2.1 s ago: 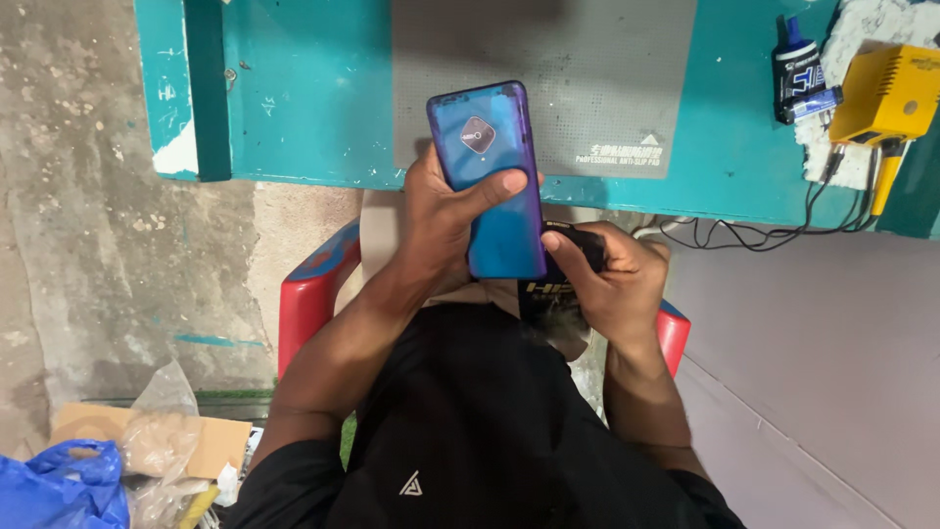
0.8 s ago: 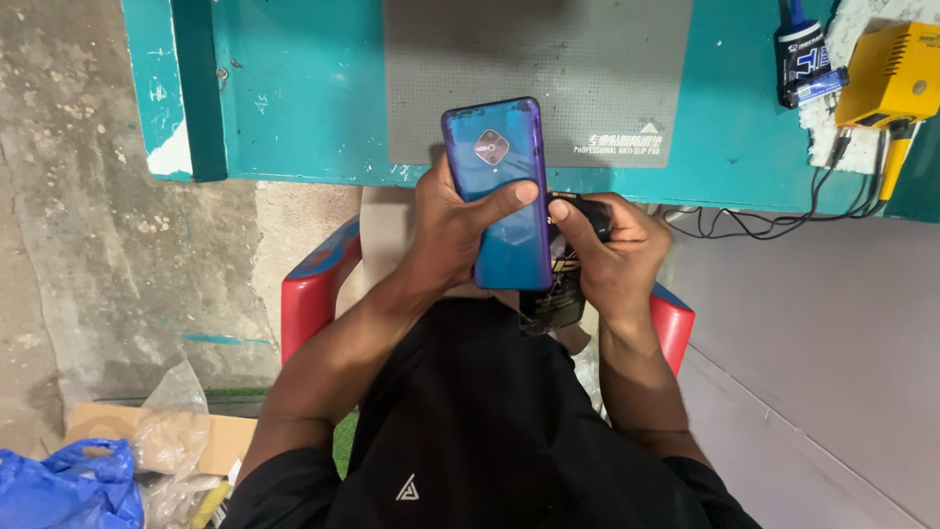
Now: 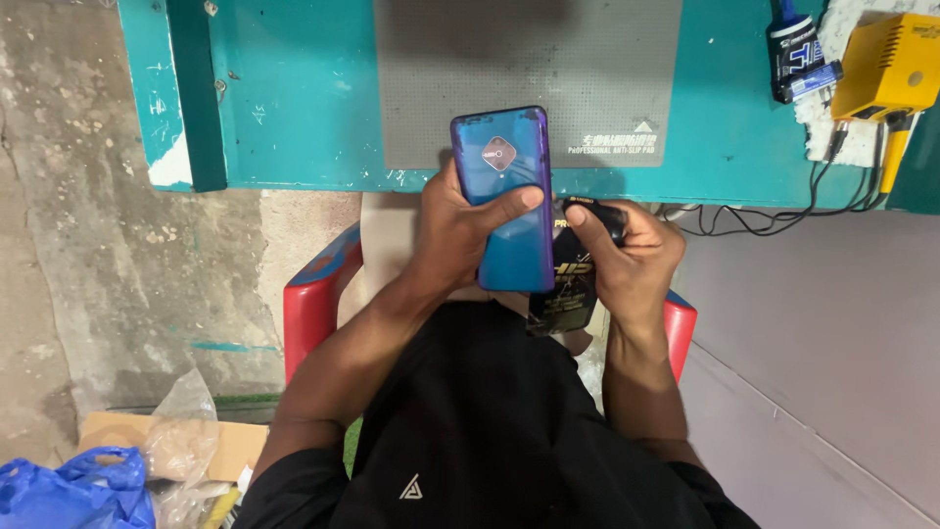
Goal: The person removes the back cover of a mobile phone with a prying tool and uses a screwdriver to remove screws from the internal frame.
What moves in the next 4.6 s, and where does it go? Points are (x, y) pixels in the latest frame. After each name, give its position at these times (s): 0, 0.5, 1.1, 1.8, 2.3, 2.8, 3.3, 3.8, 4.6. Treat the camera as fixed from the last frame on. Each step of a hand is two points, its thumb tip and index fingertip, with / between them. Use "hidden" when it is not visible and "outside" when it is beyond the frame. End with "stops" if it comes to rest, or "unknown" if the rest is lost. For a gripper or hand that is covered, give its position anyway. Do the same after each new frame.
smartphone body: (504, 198) (508, 206) (509, 208) (513, 219) (515, 220) (505, 223) (508, 229) (518, 238) (517, 238)
blue phone back cover: (504, 198) (508, 206) (509, 208) (513, 219) (515, 220) (505, 223) (508, 229) (518, 238) (517, 238)
black HD+ prying card: (571, 266) (574, 260) (579, 253) (577, 259) (579, 259) (579, 268) (584, 273) (591, 267) (593, 255)
left hand: (535, 192)/(519, 153) (539, 199)/(529, 165) (540, 208)/(528, 176) (543, 216)/(525, 182) (546, 219)/(526, 185) (511, 206)/(520, 196) (526, 220)/(522, 195) (536, 228)/(532, 199) (536, 232)/(534, 199)
right hand: (575, 210)/(578, 208) (578, 199)/(580, 194) (572, 197)/(575, 197) (560, 198)/(565, 191) (562, 197)/(568, 191) (547, 232)/(559, 215) (559, 220)/(567, 211) (566, 213)/(578, 202) (579, 200)/(588, 195)

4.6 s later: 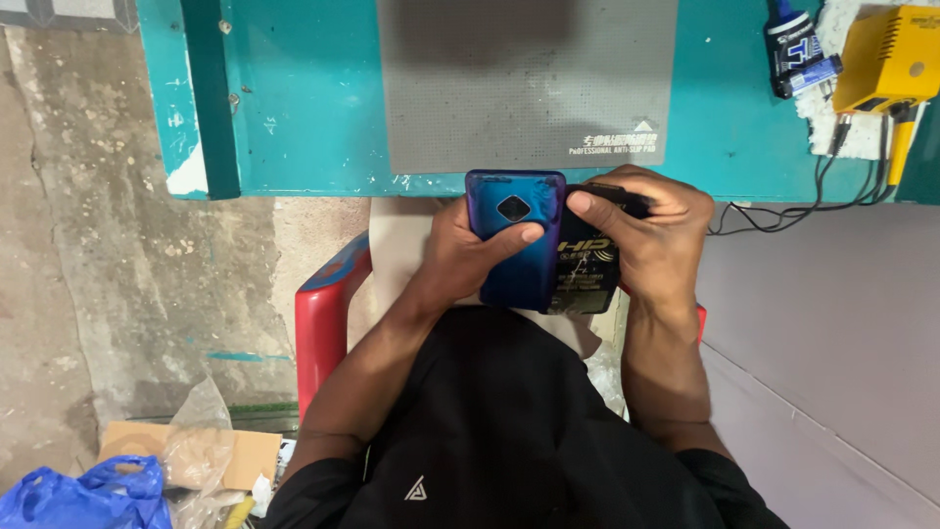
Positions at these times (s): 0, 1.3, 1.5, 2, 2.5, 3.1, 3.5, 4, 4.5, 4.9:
smartphone body: (517, 238) (502, 248) (499, 248) (507, 256) (498, 255) (498, 126) (465, 84) (466, 63) (478, 58) (474, 54)
blue phone back cover: (517, 238) (502, 248) (499, 248) (507, 256) (498, 255) (498, 126) (465, 84) (466, 63) (478, 58) (474, 54)
black HD+ prying card: (589, 250) (632, 255) (638, 254) (634, 244) (616, 235) (573, 227) (521, 215) (526, 218) (530, 212) (522, 194)
left hand: (535, 230)/(532, 200) (530, 258)/(529, 219) (532, 259)/(525, 223) (546, 271)/(550, 222) (537, 265)/(539, 223) (388, 167)/(450, 175) (481, 79)/(452, 59) (483, 55)/(454, 36) (503, 54)/(468, 20) (493, 48)/(455, 30)
right hand: (574, 197)/(582, 192) (580, 225)/(585, 215) (580, 228)/(584, 214) (573, 223)/(579, 211) (563, 217)/(565, 203) (581, 163)/(597, 147) (536, 154)/(539, 164) (535, 144)/(534, 152) (539, 129)/(536, 136) (550, 115)/(544, 124)

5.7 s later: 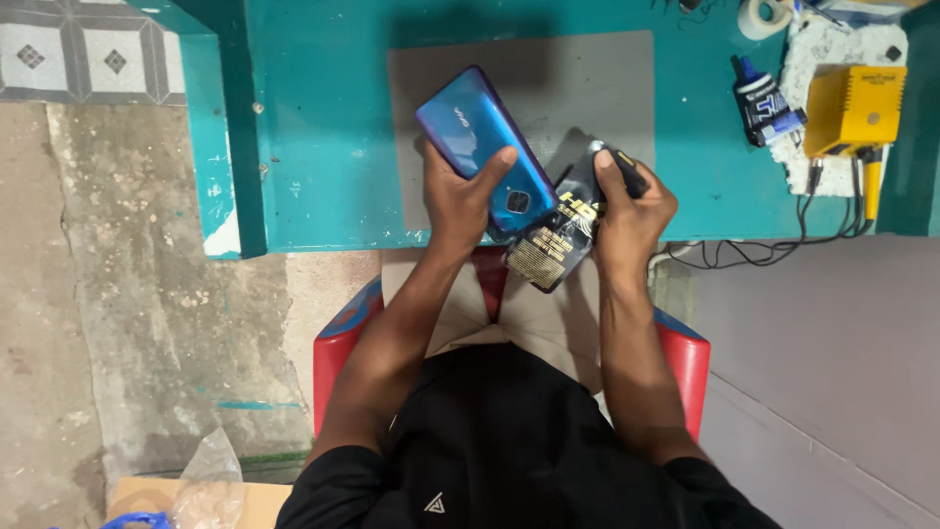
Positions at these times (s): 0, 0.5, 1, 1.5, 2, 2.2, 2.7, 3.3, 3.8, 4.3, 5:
smartphone body: (488, 151) (495, 149) (499, 156) (500, 158) (499, 157) (492, 158) (485, 151) (471, 145) (474, 138) (488, 135) (486, 143)
blue phone back cover: (488, 151) (495, 149) (499, 156) (500, 158) (499, 157) (492, 158) (485, 151) (471, 145) (474, 138) (490, 134) (490, 136)
black HD+ prying card: (573, 217) (578, 226) (573, 252) (577, 248) (578, 245) (565, 246) (562, 236) (676, 160) (683, 113) stops
left hand: (508, 151)/(470, 126) (518, 151)/(484, 118) (525, 161)/(496, 118) (523, 162)/(496, 113) (516, 157)/(499, 110) (499, 140)/(495, 105) (489, 134)/(493, 102) (457, 124)/(493, 109) (413, 117)/(482, 100) (445, 127)/(488, 103) (452, 129)/(473, 91)
right hand: (601, 149)/(597, 150) (567, 199)/(587, 169) (555, 209)/(562, 204) (555, 195)/(561, 198) (553, 203)/(560, 198) (541, 208)/(549, 197) (533, 199)/(544, 172) (661, 125)/(687, 87) (609, 113)/(661, 60) (505, 219)/(508, 153) (516, 214)/(510, 154)

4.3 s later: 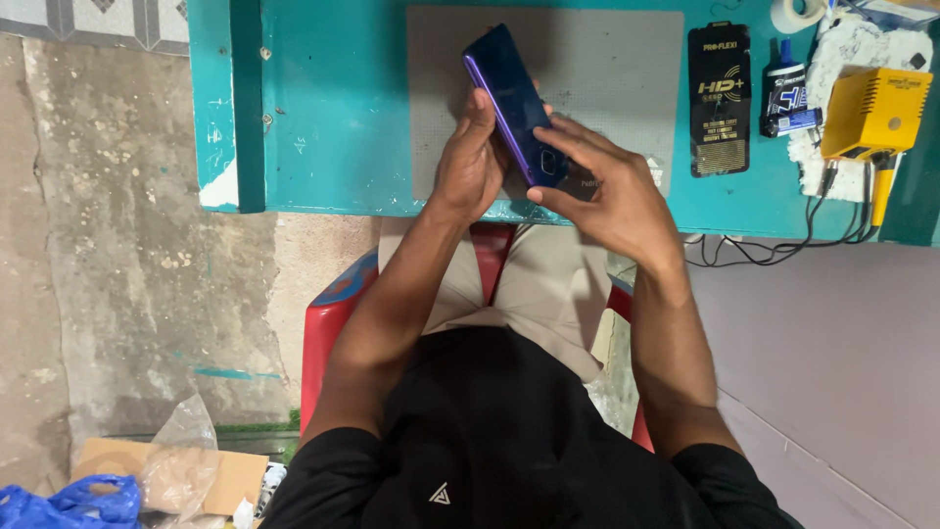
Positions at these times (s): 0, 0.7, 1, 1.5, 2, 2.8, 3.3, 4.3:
blue phone back cover: (519, 109) (519, 111) (522, 111) (535, 107) (551, 101) (561, 96) (570, 90) (579, 85)
left hand: (472, 98)/(516, 78) (480, 101)/(501, 64) (489, 100)/(508, 70) (486, 98)/(507, 68) (484, 95)/(504, 66) (473, 91)/(509, 72) (462, 88)/(510, 74) (439, 78)/(516, 71)
right hand: (529, 199)/(538, 130) (540, 194)/(539, 132) (550, 194)/(545, 131) (565, 180)/(557, 120) (582, 165)/(571, 114) (598, 158)/(582, 112) (617, 153)/(585, 115) (646, 135)/(592, 118)

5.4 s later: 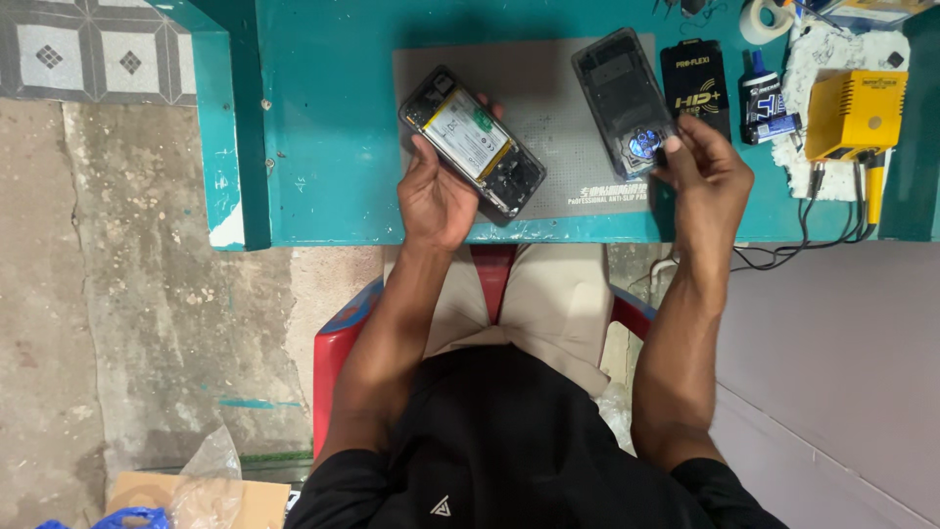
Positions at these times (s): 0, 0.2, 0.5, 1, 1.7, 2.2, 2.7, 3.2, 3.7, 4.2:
smartphone body: (472, 143) (472, 146) (486, 156) (520, 165) (525, 162) (517, 156) stops
left hand: (415, 137)/(450, 94) (437, 152)/(436, 98) (490, 186)/(436, 110) (553, 222)/(483, 192) (483, 214)/(468, 106) (470, 199)/(455, 102) (471, 201)/(449, 105) (470, 196)/(450, 104) (469, 197)/(454, 107) (468, 203)/(454, 111)
right hand: (672, 139)/(682, 117) (664, 146)/(687, 118) (619, 167)/(646, 129) (545, 184)/(535, 151) (537, 136)/(525, 122) (523, 133)/(514, 115) (531, 211)/(536, 109) (532, 200)/(539, 110) (535, 200)/(548, 107) (534, 205)/(581, 81)

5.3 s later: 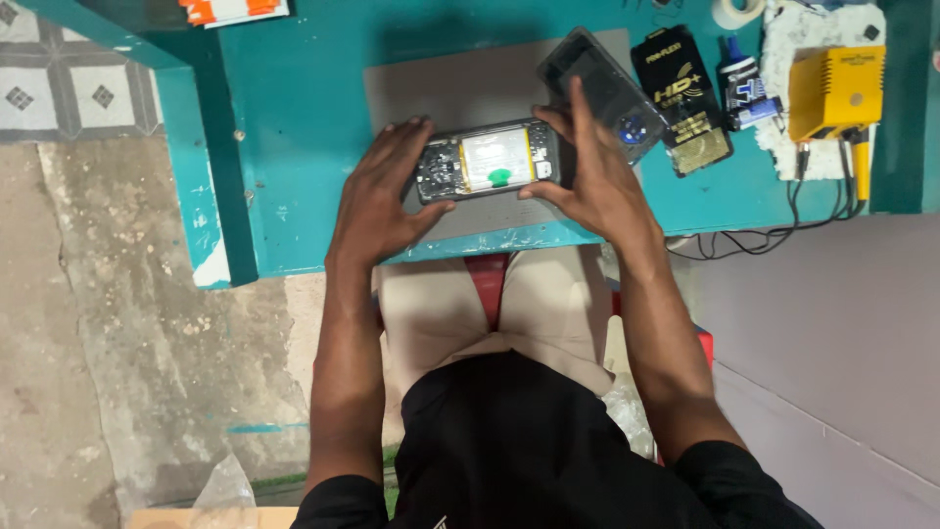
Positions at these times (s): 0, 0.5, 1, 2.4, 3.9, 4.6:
orange and grey screwdriver: hidden hidden hidden (537, 81) (517, 125) (503, 146)
left hand: (452, 214)/(427, 122) (452, 209)/(429, 121) (447, 214)/(424, 120) (445, 215)/(393, 106) (445, 209)/(403, 107) (445, 207)/(413, 113)
right hand: (519, 204)/(581, 79) outside outside (519, 98)/(595, 29) (510, 144)/(557, 71) (495, 162)/(518, 100)

